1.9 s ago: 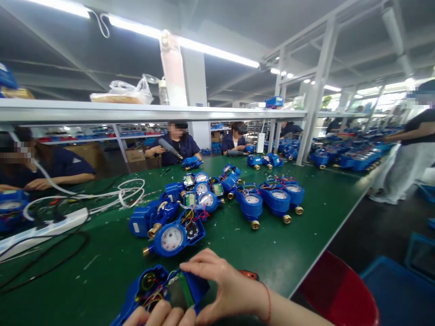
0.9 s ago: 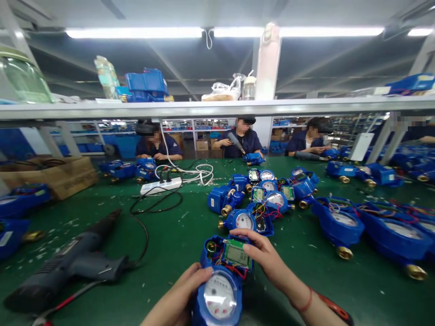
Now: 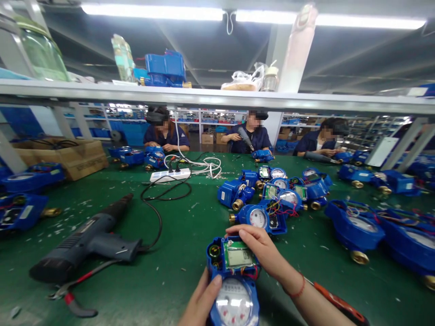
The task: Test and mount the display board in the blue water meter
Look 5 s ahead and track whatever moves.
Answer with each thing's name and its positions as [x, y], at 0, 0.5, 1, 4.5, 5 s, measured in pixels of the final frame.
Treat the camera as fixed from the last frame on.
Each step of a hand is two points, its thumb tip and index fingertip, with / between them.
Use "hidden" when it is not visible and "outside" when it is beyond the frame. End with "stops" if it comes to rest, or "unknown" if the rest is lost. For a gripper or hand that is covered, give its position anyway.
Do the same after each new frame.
blue water meter: [232, 288] [233, 287] [234, 285] [246, 290] [243, 291]
green LCD display board: [239, 254] [239, 247] [238, 246] [245, 273] [242, 276]
left hand: [216, 270]/[215, 259] [236, 257]/[230, 228] [233, 255]/[228, 231] [224, 288]/[229, 246] [245, 297]/[260, 289]
right hand: [237, 229]/[226, 232] [240, 224]/[231, 228] [255, 243]/[240, 227] [259, 305]/[255, 246] [257, 307]/[253, 248]

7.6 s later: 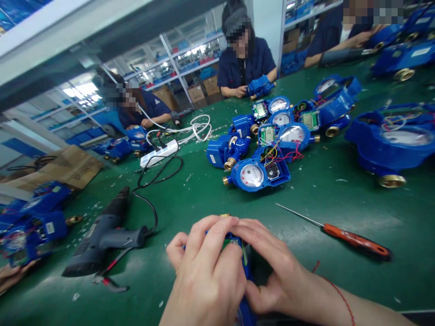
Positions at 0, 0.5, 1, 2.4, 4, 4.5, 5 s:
blue water meter: [231, 281] [219, 280] [218, 284] [216, 304] [226, 296] [233, 292] [232, 292]
green LCD display board: [231, 244] [222, 257] [220, 264] [217, 270] [230, 266] [236, 250] [234, 247]
left hand: [230, 249]/[238, 262] [153, 237]/[158, 240] unknown
right hand: [247, 276]/[228, 230] [243, 279]/[232, 229] [241, 290]/[230, 236] [241, 292]/[225, 243] [250, 296]/[242, 238] [251, 277]/[245, 227] [319, 241]/[320, 222]

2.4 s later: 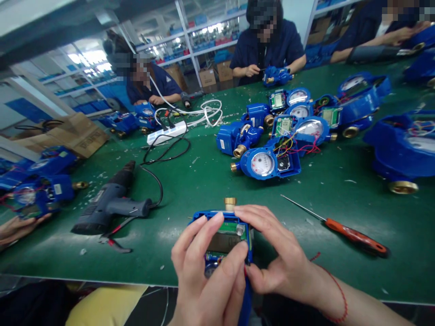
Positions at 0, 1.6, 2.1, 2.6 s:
blue water meter: [223, 267] [232, 262] stops
green LCD display board: [225, 240] [237, 238] [242, 226] [239, 225]
right hand: [245, 262]/[237, 216] [253, 266]/[252, 215] [254, 252]/[253, 207] [320, 232]/[322, 216]

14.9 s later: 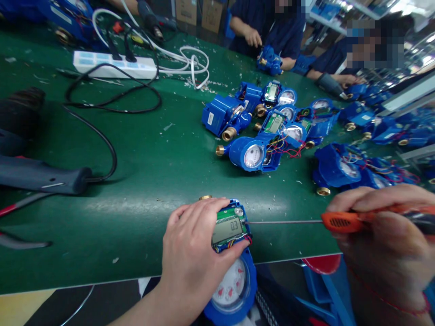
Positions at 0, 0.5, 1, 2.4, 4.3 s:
orange-handled screwdriver: [343, 222] [343, 227] [344, 233] [363, 216] hidden

